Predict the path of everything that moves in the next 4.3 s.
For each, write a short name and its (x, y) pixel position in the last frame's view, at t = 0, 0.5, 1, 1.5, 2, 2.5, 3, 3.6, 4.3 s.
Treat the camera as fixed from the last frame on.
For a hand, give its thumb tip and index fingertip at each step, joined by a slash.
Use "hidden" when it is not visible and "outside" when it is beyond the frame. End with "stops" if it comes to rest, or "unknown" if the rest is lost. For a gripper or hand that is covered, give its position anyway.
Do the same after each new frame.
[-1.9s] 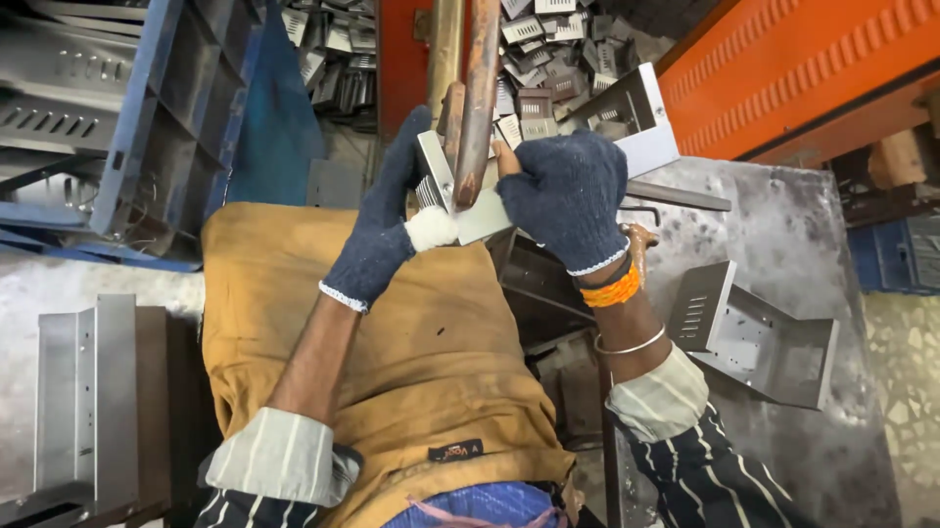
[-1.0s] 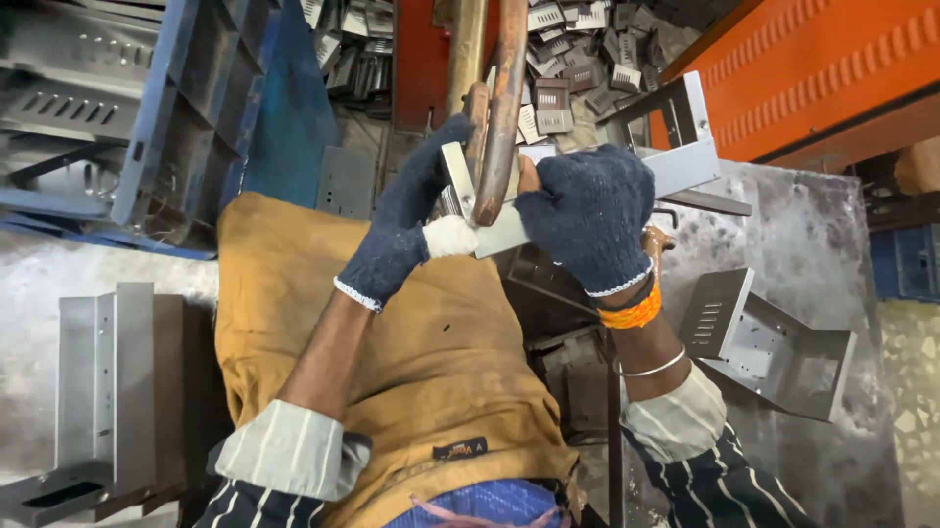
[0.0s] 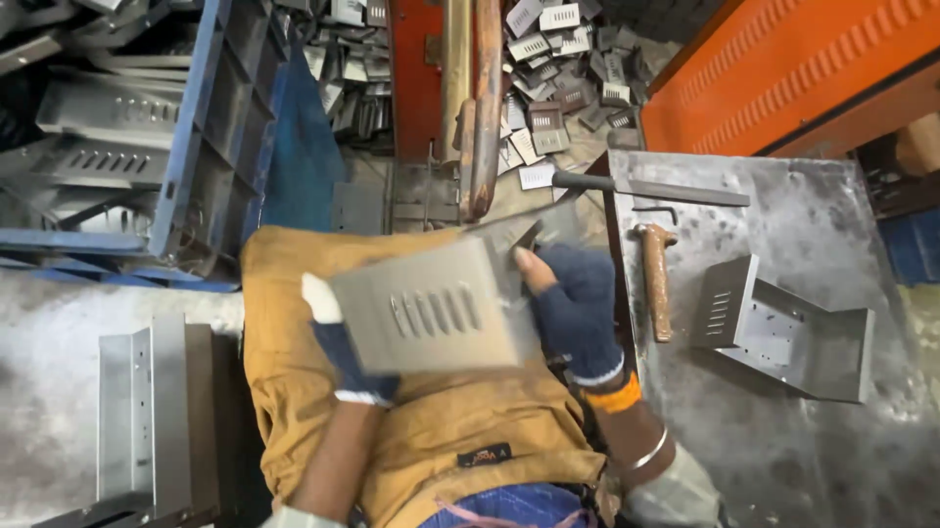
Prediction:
grey sheet-metal chassis with vented end: (455, 293) (391, 171) (374, 116) (372, 122) (410, 111) (454, 224) (739, 284) (834, 299) (774, 301)
left hand: (314, 271)/(369, 251) (446, 187)/(423, 186) (449, 170)/(411, 167) (453, 169)/(415, 167) (454, 154)/(432, 148) (465, 228)/(426, 248) (716, 387)/(747, 331) (656, 333)/(658, 305) (282, 277)/(253, 253)
right hand: (521, 256)/(511, 282) (495, 240)/(508, 169) (472, 227)/(496, 146) (470, 226)/(496, 153) (514, 170)/(519, 128) (529, 222)/(516, 184) (876, 305)/(822, 316) (799, 333)/(798, 346) (347, 307)/(361, 300)

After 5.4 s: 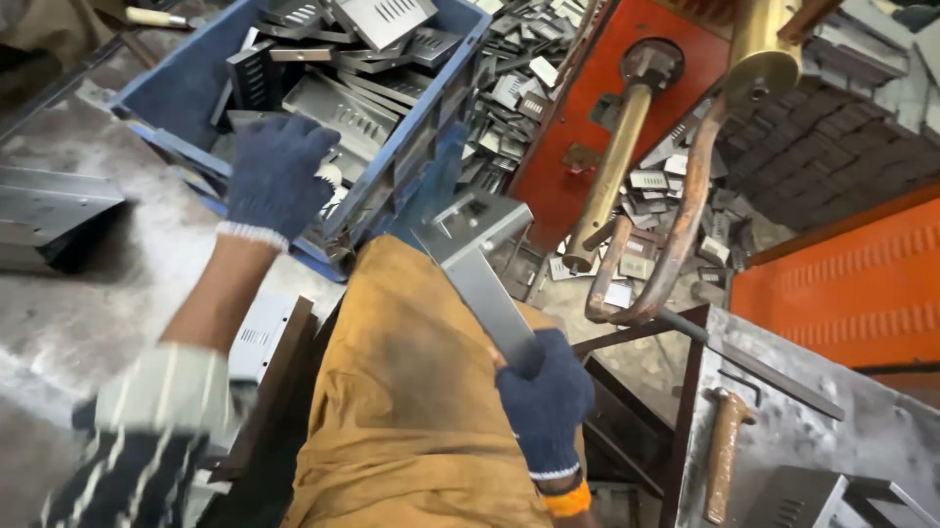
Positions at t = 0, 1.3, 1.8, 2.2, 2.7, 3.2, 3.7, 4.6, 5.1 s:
grey perforated sheet-metal chassis: (485, 286) (805, 345) (677, 319) (664, 329) (668, 318) (695, 280) (699, 257) (696, 260) (681, 293)
small vented metal side panel: (279, 144) (490, 384) (512, 360) (548, 333) (547, 330) (584, 279) (593, 258) (579, 260) (605, 314)
left hand: (326, 186)/(331, 152) (505, 348)/(521, 384) (486, 299)/(528, 335) (524, 261)/(565, 276) (525, 307)/(535, 310) (603, 392)/(564, 244) (615, 357)/(578, 228) (601, 322)/(584, 236) (540, 291)/(548, 250)
right hand: (489, 354)/(527, 348) (810, 389)/(797, 355) (671, 376)/(665, 346) (646, 384)/(652, 355) (662, 385)/(670, 352) (680, 335)/(683, 308) (686, 308)/(683, 289) (680, 309)/(688, 290) (700, 355)/(705, 315)

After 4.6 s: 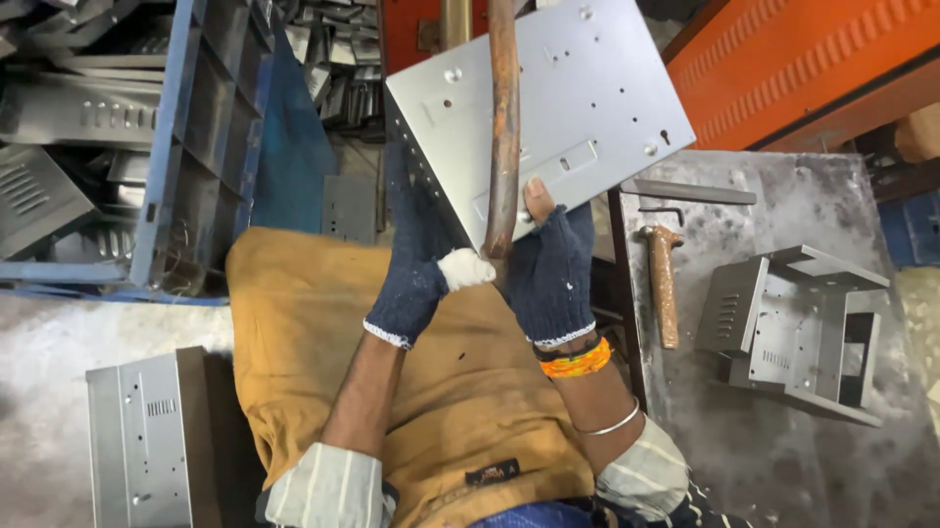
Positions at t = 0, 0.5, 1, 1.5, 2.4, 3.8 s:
grey perforated sheet-metal chassis: (540, 117) (535, 164) (558, 144) (575, 133) (571, 127) (531, 120)
small vented metal side panel: (426, 173) (473, 220) (526, 273) (547, 275) (544, 272) hidden
left hand: (473, 232)/(425, 141) (388, 233)/(383, 179) (449, 238)/(460, 196) (458, 238)/(471, 205) (457, 233)/(466, 208) (452, 265)/(417, 210)
right hand: (537, 184)/(542, 156) (569, 228)/(565, 178) (622, 178)/(593, 159) (625, 189)/(613, 147) (615, 179)/(606, 135) (590, 161)/(575, 115)

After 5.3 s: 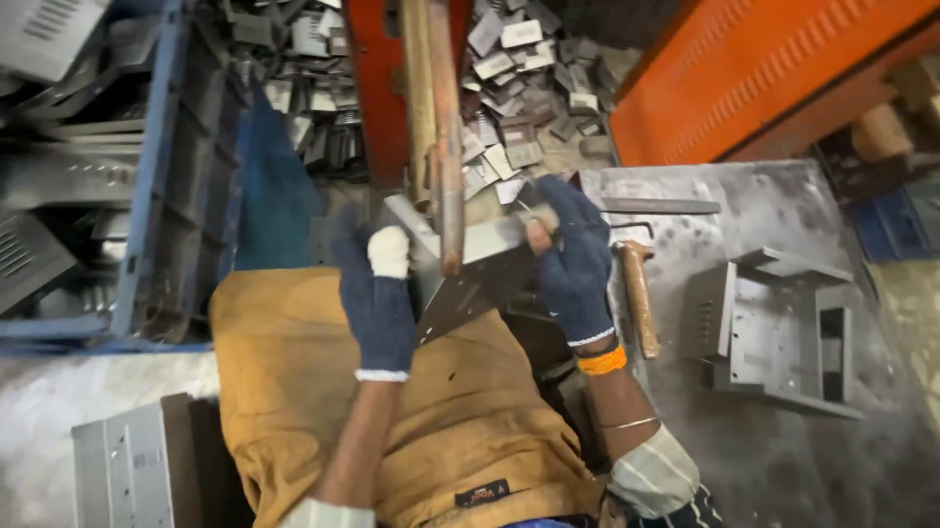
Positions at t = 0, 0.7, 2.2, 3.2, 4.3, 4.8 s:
grey perforated sheet-metal chassis: (477, 264) (496, 221) (395, 379) (282, 179) (335, 289) (623, 292)
small vented metal side panel: (414, 235) (384, 257) (448, 368) (376, 222) (452, 308) (708, 331)
left hand: (377, 240)/(346, 213) (439, 284)/(401, 183) (353, 330)/(364, 320) (405, 197)/(366, 194) (418, 245)/(394, 247) (652, 398)/(666, 340)
right hand: (528, 216)/(545, 186) (473, 197)/(508, 226) (538, 279)/(521, 269) (441, 265)/(465, 183) (491, 240)/(477, 211) (738, 269)/(710, 299)

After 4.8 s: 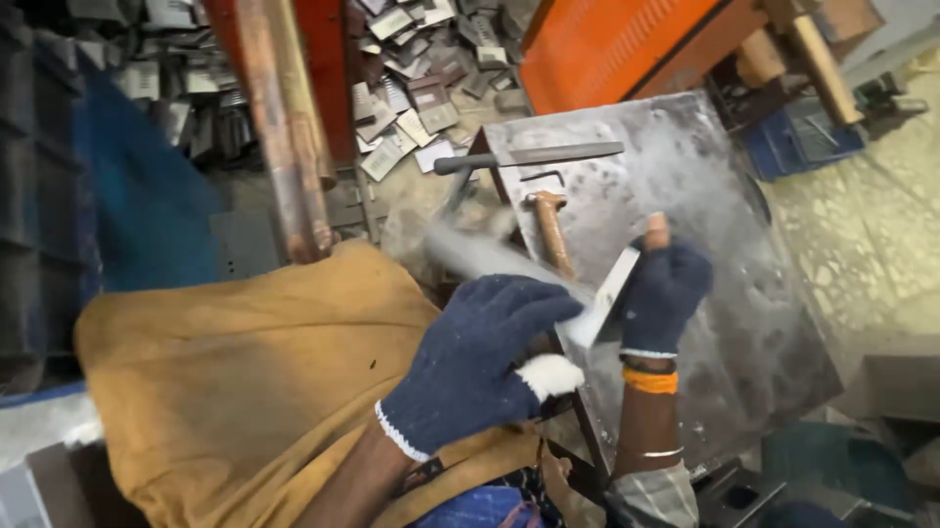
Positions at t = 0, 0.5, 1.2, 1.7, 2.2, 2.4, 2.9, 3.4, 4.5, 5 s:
grey perforated sheet-metal chassis: (529, 264) (655, 221) (546, 280) (546, 280) (546, 280) (546, 280) (546, 280) (546, 280) hidden hidden
small vented metal side panel: (609, 296) (592, 238) (536, 288) (536, 288) (536, 288) (536, 288) (536, 288) hidden hidden hidden
grey perforated sheet-metal chassis: hidden hidden outside outside (92, 349) (173, 330) (76, 332) (46, 294) (445, 108) (307, 234)
small vented metal side panel: outside outside outside outside outside outside outside outside (105, 329) (253, 324)
left hand: (562, 374)/(569, 311) (469, 348)/(480, 297) (73, 471)/(5, 484) outside outside outside outside outside (84, 313)/(152, 292) (190, 309)/(263, 324)
right hand: (643, 223)/(622, 256) (611, 235)/(621, 224) (181, 430)/(185, 416) outside (236, 376)/(269, 330) (282, 368)/(318, 326) (223, 371)/(271, 340) (187, 346)/(237, 311) (484, 168)/(478, 113) (356, 300)/(367, 249)

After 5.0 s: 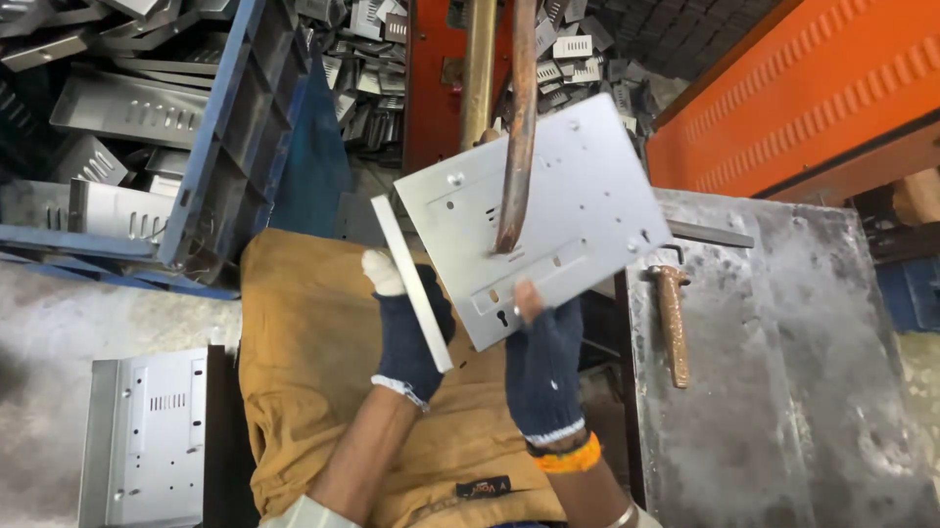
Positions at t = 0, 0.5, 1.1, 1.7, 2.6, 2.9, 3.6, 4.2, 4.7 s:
grey perforated sheet-metal chassis: (532, 217) (545, 223) (538, 189) (553, 142) (555, 142) (553, 148) (565, 183) (576, 165) (579, 162)
small vented metal side panel: (411, 283) (436, 271) (434, 261) (446, 177) (443, 181) (469, 214) (535, 297) (556, 290) (559, 286)
left hand: (373, 253)/(417, 286) (400, 235)/(451, 232) (429, 247)/(465, 220) (507, 283)/(428, 162) (509, 287)/(430, 165) (449, 219)/(428, 175) (459, 261)/(476, 223) (472, 250)/(481, 234) (476, 249)/(489, 235)
right hand: (529, 287)/(538, 250) (534, 303)/(541, 263) (547, 274)/(550, 232) (549, 221)/(554, 192) (540, 245)/(540, 216) (549, 238)/(559, 206) (614, 218)/(593, 196) (601, 214)/(605, 175) (599, 216)/(611, 171)

